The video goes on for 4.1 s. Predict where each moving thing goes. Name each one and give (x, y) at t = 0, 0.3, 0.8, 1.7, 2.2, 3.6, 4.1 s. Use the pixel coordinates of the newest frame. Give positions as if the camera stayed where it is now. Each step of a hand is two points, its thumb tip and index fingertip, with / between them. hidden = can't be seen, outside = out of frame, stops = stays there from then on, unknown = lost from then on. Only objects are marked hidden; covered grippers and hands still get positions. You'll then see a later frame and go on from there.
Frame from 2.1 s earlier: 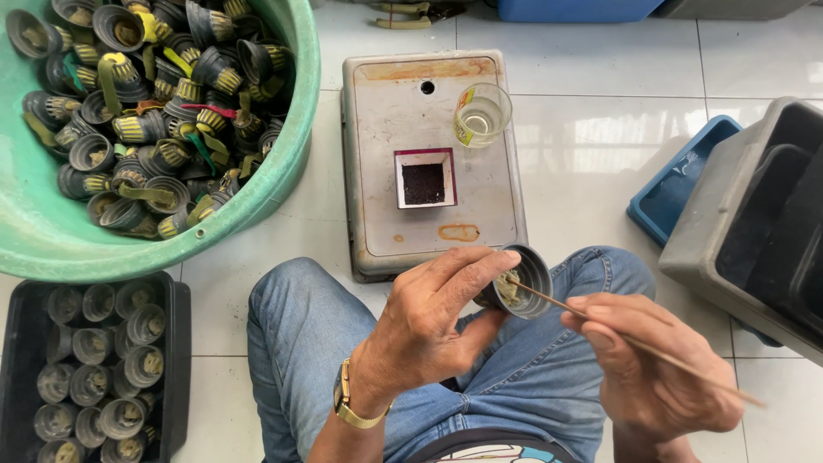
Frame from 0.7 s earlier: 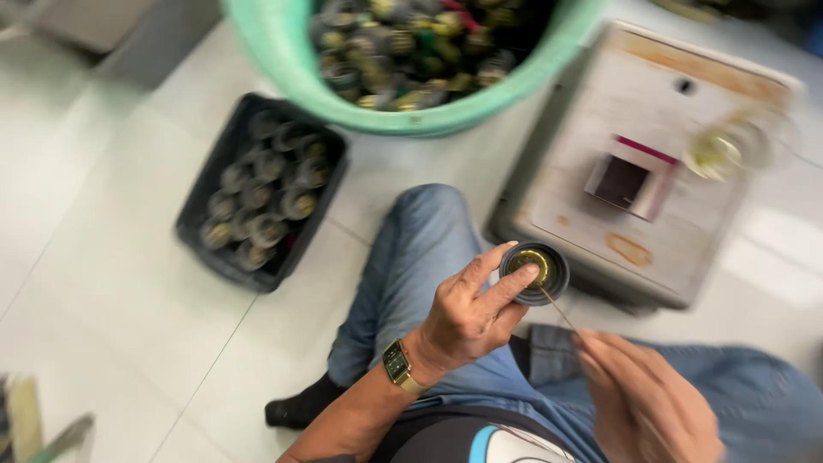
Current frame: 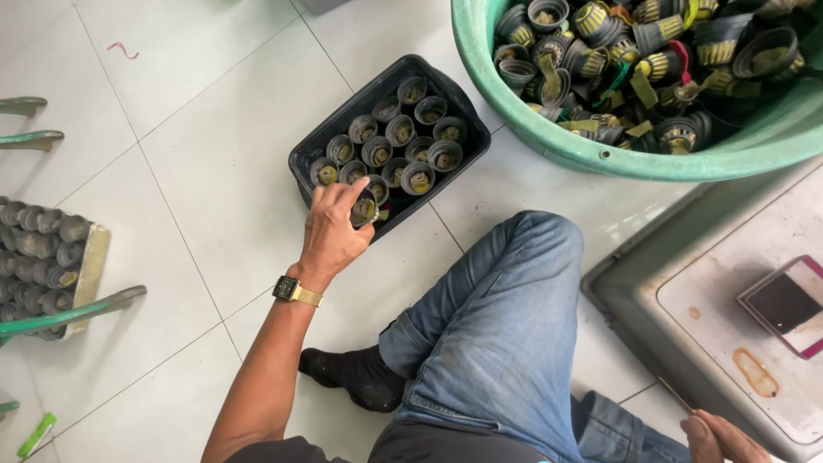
black net pot with yellow wick: (361, 207) (391, 199) (405, 195) hidden hidden (441, 191) (441, 191)
thin wooden stick: (682, 403) (677, 406) (666, 415) (645, 431) (625, 414) outside outside
black net pot with yellow-green wick: hidden hidden hidden hidden (787, 55) (808, 400) outside
left hand: (367, 219)/(363, 175) (391, 212)/(390, 167) (399, 213)/(410, 171) (754, 59)/(754, 34) (768, 57)/(756, 39) (802, 403)/(804, 386) outside
right hand: (694, 417)/(700, 418) (681, 419)/(684, 420) (699, 431)/(700, 438) (634, 426)/(627, 420) (630, 413)/(621, 406) outside outside

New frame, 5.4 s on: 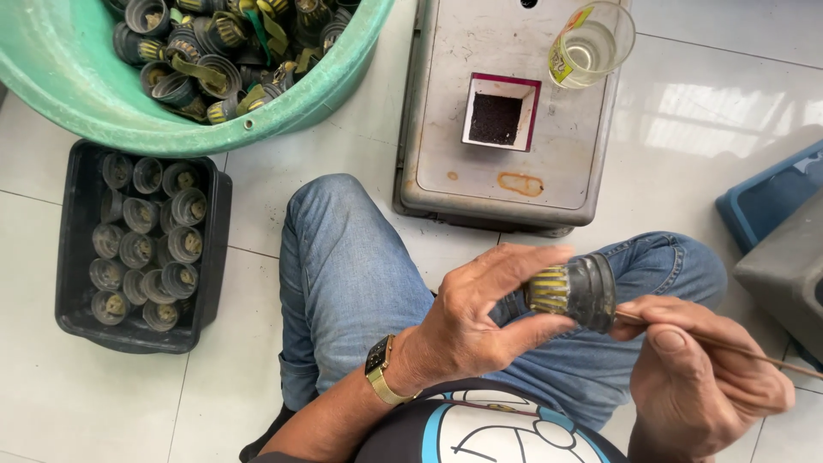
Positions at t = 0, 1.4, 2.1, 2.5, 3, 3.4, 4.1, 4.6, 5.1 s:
thin wooden stick: (720, 345) (700, 342) (690, 300) (704, 294) (747, 308) (718, 346) (724, 362) (718, 358) (746, 349)
black net pot with yellow-green wick: (575, 292) (571, 295) (578, 282) (583, 286) (610, 303) (582, 263) (600, 278) (588, 274) (610, 268)
left hand: (568, 332)/(565, 263) (566, 324)/(557, 275) (561, 318)/(574, 254) (572, 321)/(571, 264) (578, 327)/(589, 283) (562, 295)/(568, 243) (580, 312)/(581, 255) (575, 302)/(569, 250) (567, 288)/(581, 256)
right hand: (678, 326)/(662, 316) (640, 314)/(637, 301) (646, 293)/(633, 290) (649, 284)/(637, 283) (704, 293)/(684, 290) (725, 334)/(712, 321) (680, 330)/(676, 311) (672, 324)/(671, 306) (686, 317)/(682, 301)

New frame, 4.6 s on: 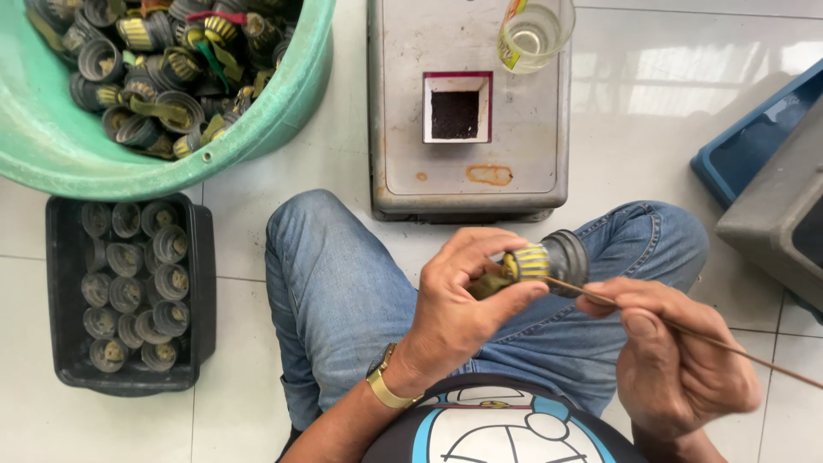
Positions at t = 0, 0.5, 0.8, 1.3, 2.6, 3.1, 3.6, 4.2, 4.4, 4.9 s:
thin wooden stick: (682, 331) (709, 318) (714, 304) (711, 314) (698, 321) (700, 317) (696, 306) (699, 317) (700, 318) (699, 309)
black net pot with yellow-green wick: (550, 262) (570, 254) (574, 260) (584, 265) (571, 263) (572, 264) stops
left hand: (541, 292)/(529, 241) (531, 279)/(541, 245) (529, 270)/(549, 240) (541, 289)/(567, 252) (547, 294)/(553, 242) (547, 296)/(554, 244) (553, 295)/(559, 246) (557, 293)/(559, 245) (552, 297)/(558, 243) (536, 279)/(554, 252)
right hand: (635, 302)/(632, 284) (649, 293)/(644, 277) (657, 288)/(647, 275) (654, 288)/(645, 279) (646, 295)/(641, 287) (647, 290)/(643, 283) (637, 287)/(625, 280) (648, 295)/(639, 286) stops

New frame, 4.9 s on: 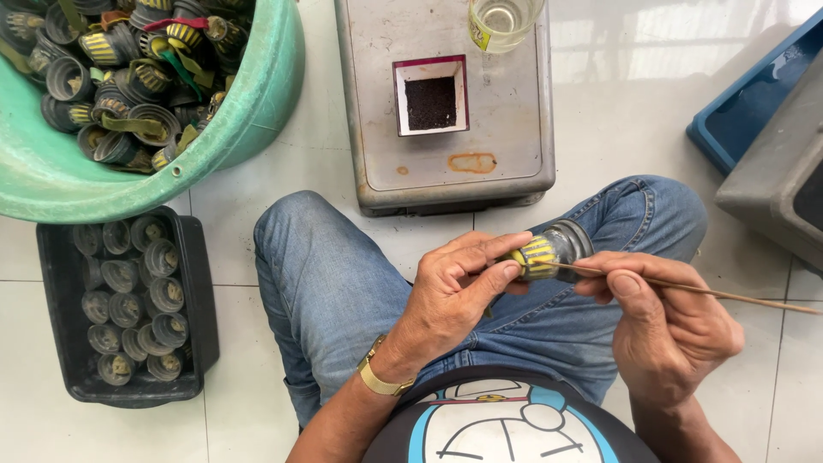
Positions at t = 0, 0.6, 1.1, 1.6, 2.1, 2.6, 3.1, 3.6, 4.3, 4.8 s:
left hand: (513, 269)/(529, 239) (512, 273)/(535, 240) (530, 288)/(535, 237) (533, 293)/(535, 245) (514, 269)/(521, 233) (524, 277)/(522, 233) (530, 279)/(519, 237) (537, 284)/(531, 239) stops
right hand: (627, 270)/(618, 265) (629, 270)/(620, 264) (630, 270)/(624, 260) (612, 272)/(598, 266) (643, 270)/(629, 265) (619, 270)/(611, 262) (614, 275)/(610, 264) (609, 278)/(600, 271) (608, 268)/(600, 257) (619, 273)/(620, 259)

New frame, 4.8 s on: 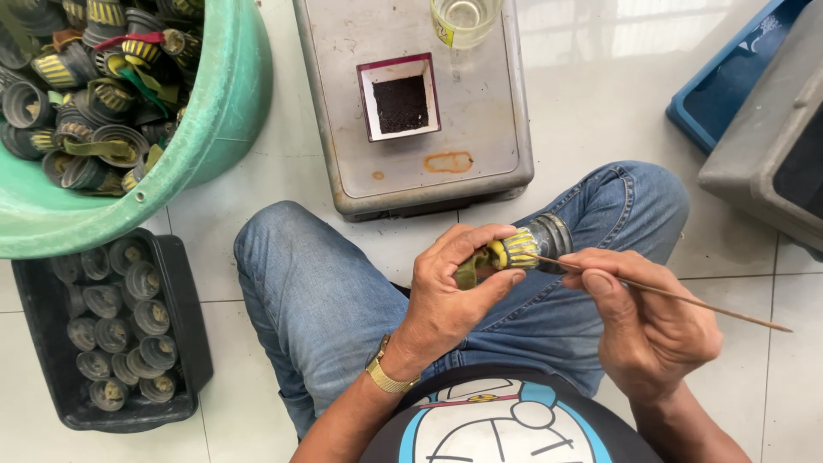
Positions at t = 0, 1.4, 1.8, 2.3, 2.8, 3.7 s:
thin wooden stick: (661, 292) (691, 304) (610, 248) (667, 238) (719, 241) (793, 300)
black net pot with yellow-green wick: (536, 244) (506, 261) (540, 283) (588, 277) (646, 275) (569, 270)
left hand: (519, 278)/(515, 231) (470, 277)/(482, 235) (511, 304)/(519, 254) (541, 283)/(548, 262) (604, 248)/(605, 243) (566, 296)/(587, 236)
right hand: (598, 267)/(598, 253) (665, 292)/(649, 276) (585, 263)/(573, 248) (629, 262)/(622, 250) (677, 266)/(668, 253) (765, 295)/(712, 281)

